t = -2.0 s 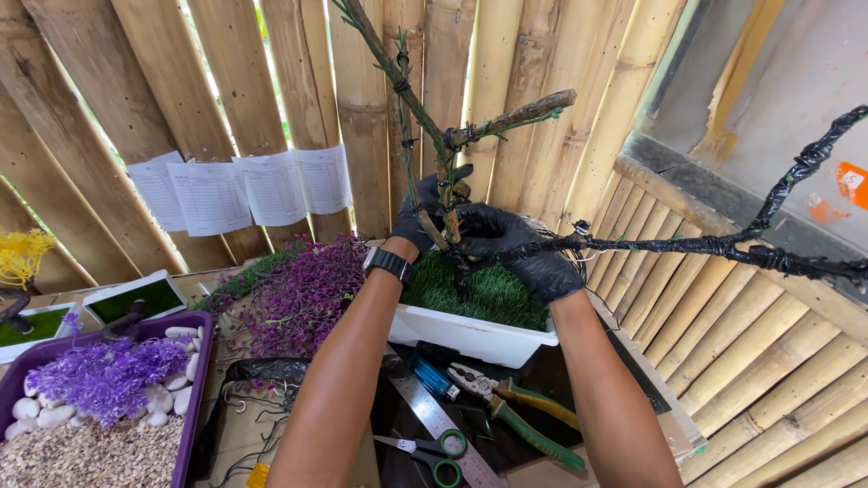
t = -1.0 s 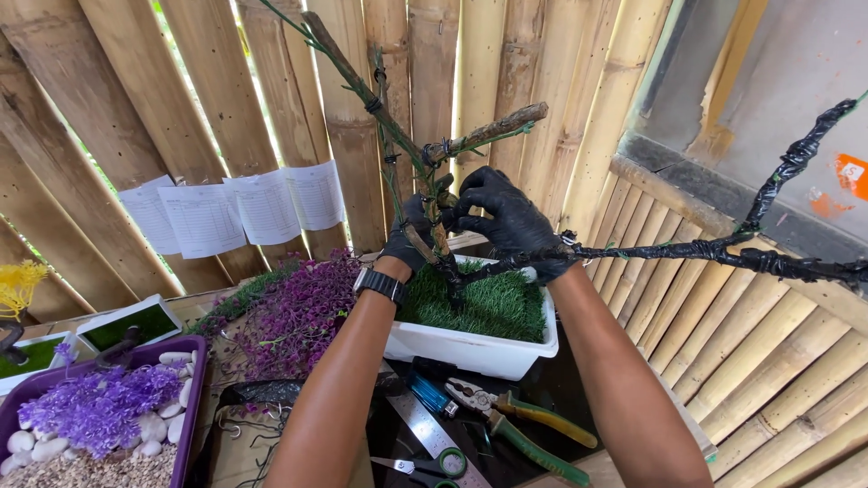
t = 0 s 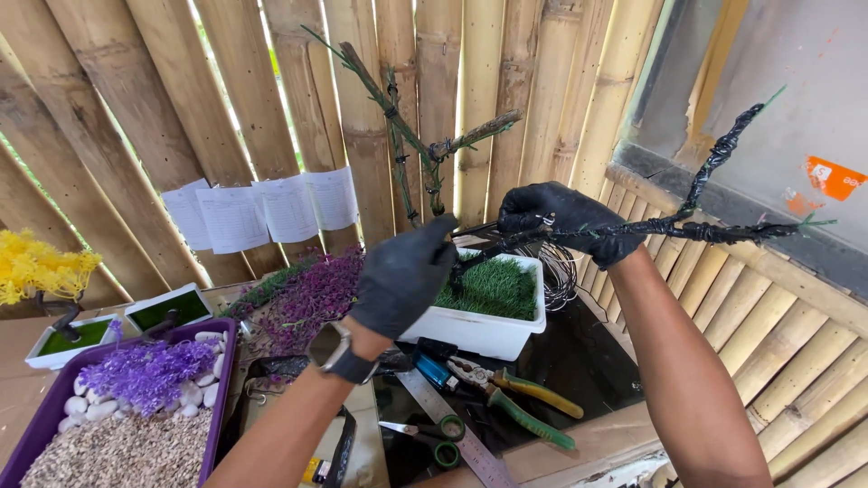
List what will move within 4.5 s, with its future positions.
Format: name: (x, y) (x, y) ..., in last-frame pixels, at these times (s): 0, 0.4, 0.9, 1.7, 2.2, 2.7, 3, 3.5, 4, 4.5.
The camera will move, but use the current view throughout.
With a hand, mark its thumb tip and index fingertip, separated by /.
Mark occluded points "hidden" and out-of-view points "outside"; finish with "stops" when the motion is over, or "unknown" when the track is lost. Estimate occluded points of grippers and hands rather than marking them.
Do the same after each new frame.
black plastic wrapping strip: (472, 230) (491, 233) (460, 264) (406, 252) (394, 216) (402, 204) (405, 191) (425, 203) (420, 216) (423, 212)
left hand: (447, 249)/(453, 224) (485, 222)/(486, 209) (430, 262)/(443, 258) (379, 284)/(386, 253) (316, 222)/(315, 171) (412, 226)/(418, 204) (438, 213)/(431, 204) (436, 212)/(415, 196) (396, 195)/(384, 173) (411, 207)/(405, 175)
right hand: (499, 230)/(497, 219) (498, 228)/(497, 224) (531, 261)/(529, 255) (433, 250)/(455, 212) (430, 234)/(439, 236) (437, 229)/(444, 225) (435, 235)/(444, 228) (433, 232)/(441, 232) (441, 234)/(448, 219) (441, 239)/(446, 221)

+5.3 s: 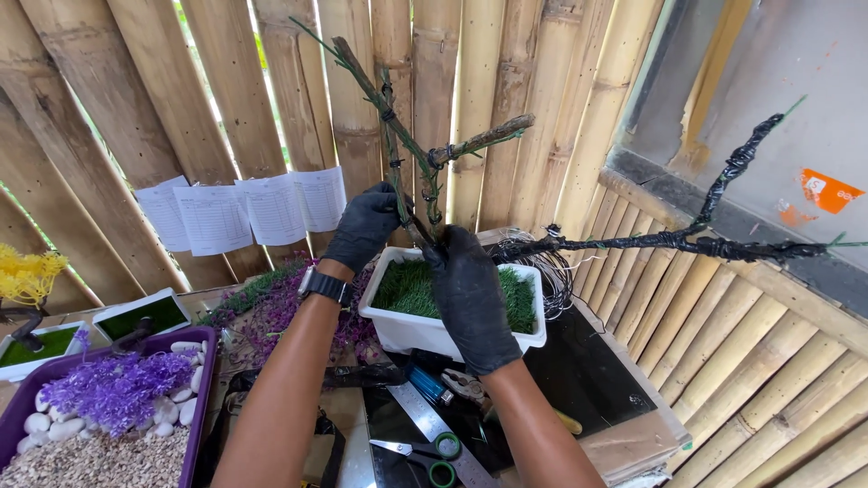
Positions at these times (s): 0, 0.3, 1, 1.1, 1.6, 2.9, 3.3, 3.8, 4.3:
black plastic wrapping strip: (412, 221) (417, 209) (436, 212) (435, 213) (437, 218) (425, 226) (422, 231) (423, 224) (424, 223)
left hand: (403, 211)/(406, 198) (413, 207)/(425, 201) (421, 200)/(434, 188) (423, 203)/(432, 192) (372, 219)/(374, 208) (439, 274)/(436, 250) (432, 273)/(431, 246) (426, 253)/(434, 224) (428, 245)/(432, 238)
right hand: (424, 244)/(442, 231) (469, 343)/(466, 331) (432, 221)/(431, 210) (432, 216)/(429, 206) (435, 209)/(436, 208) (414, 209)/(409, 188) (421, 214)/(409, 192) (427, 212)/(413, 199) (422, 223)/(420, 198)

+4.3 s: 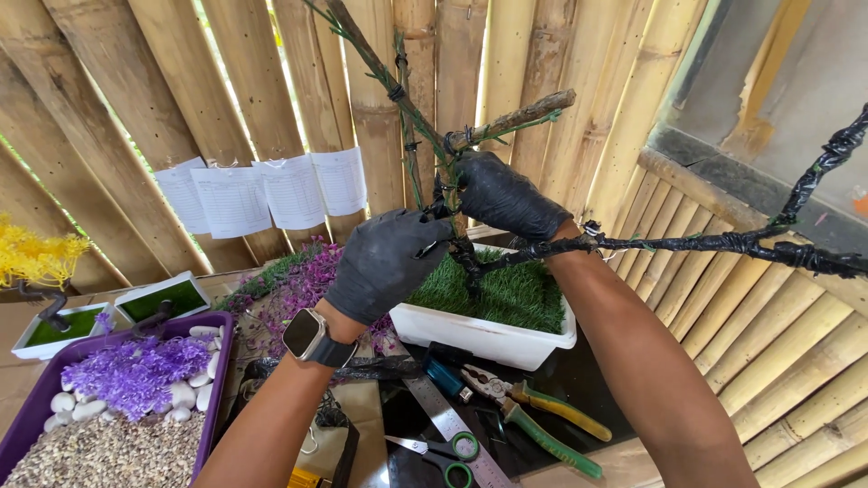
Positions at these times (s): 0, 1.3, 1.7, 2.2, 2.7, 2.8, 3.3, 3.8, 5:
black plastic wrapping strip: (441, 210) (455, 232) (468, 228) (482, 232) (488, 233) (487, 236) (482, 237) (485, 246) (466, 254)
left hand: (443, 237)/(448, 230) (447, 253)/(449, 226) (439, 249)/(440, 218) (484, 264)/(467, 241) (481, 258)/(460, 245) (484, 259)/(461, 244) (471, 263)/(459, 249) (496, 262)/(471, 253) (460, 262)/(459, 270)
right hand: (440, 210)/(439, 182) (449, 199)/(447, 192) (478, 214)/(494, 201) (493, 232)/(505, 234) (488, 223)/(495, 231) (487, 225)/(492, 233) (487, 227)/(483, 229) (494, 255)/(488, 251) (546, 239)/(551, 238)

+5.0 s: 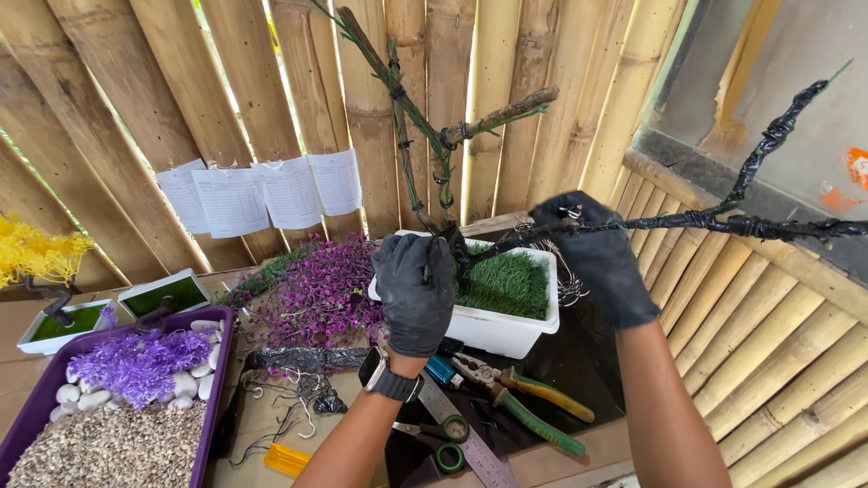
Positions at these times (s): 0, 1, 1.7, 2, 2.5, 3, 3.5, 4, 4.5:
black plastic wrapping strip: (449, 236) (443, 241) (437, 239) (426, 234) (415, 211) (419, 188) (431, 177) (434, 192) (435, 203)
left hand: (444, 243)/(443, 251) (432, 245)/(431, 263) (421, 244)/(420, 260) (407, 233)/(405, 245) (404, 201)/(394, 210) (411, 191)/(401, 191) (427, 174)/(421, 172) (429, 180)/(426, 175) (413, 194)/(425, 179)
right hand: (521, 221)/(526, 221) (453, 253)/(453, 228) (488, 295)/(486, 268) (501, 284)/(502, 276) (449, 188)/(441, 176) (445, 191)/(435, 178) (444, 197)/(436, 171) (442, 200)/(438, 185) (425, 207)/(429, 201)

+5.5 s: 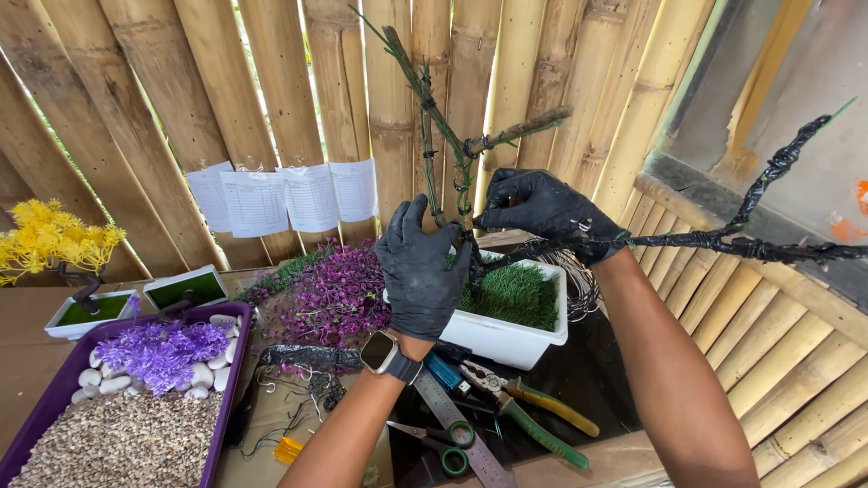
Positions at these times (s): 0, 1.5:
black plastic wrapping strip: (473, 228) (457, 234)
left hand: (468, 242)/(458, 234) (443, 233)/(440, 244)
right hand: (476, 222)/(486, 222) (504, 207)/(504, 214)

